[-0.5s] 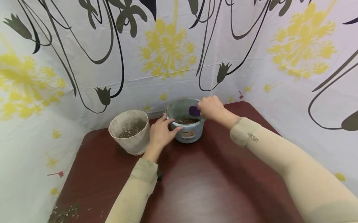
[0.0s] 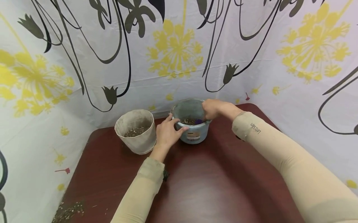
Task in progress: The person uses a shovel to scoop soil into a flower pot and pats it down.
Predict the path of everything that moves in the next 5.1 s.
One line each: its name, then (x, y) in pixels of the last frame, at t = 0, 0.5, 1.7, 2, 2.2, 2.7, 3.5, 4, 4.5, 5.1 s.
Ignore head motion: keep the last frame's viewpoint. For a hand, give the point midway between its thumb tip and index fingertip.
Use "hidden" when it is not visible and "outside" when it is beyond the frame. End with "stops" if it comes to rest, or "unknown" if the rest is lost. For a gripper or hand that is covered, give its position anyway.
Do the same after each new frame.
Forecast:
purple hand shovel with pink handle: (200, 121) (196, 122) (197, 114) (202, 114) (201, 114) (201, 114) (197, 108) (186, 108) (173, 111) (154, 115)
left hand: (188, 124) (187, 124) (188, 124) (187, 124) (187, 124) (187, 124) (175, 118) (164, 119) (153, 122) (144, 128)
right hand: (209, 119) (207, 119) (210, 112) (213, 113) (212, 111) (213, 112) (209, 107) (199, 107) (185, 109) (167, 114)

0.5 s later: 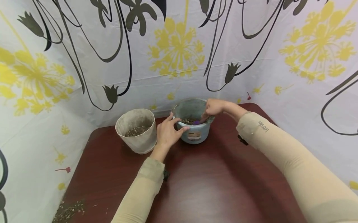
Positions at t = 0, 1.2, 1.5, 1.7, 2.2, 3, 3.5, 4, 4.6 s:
purple hand shovel with pink handle: (197, 122) (199, 113) (203, 113) (202, 114) (203, 113) (198, 107) (188, 108) (174, 110) (155, 114)
left hand: (188, 123) (189, 124) (189, 124) (188, 123) (188, 123) (176, 118) (165, 119) (154, 122) (145, 127)
right hand: (209, 119) (212, 112) (214, 113) (214, 111) (214, 111) (211, 107) (200, 107) (186, 109) (168, 114)

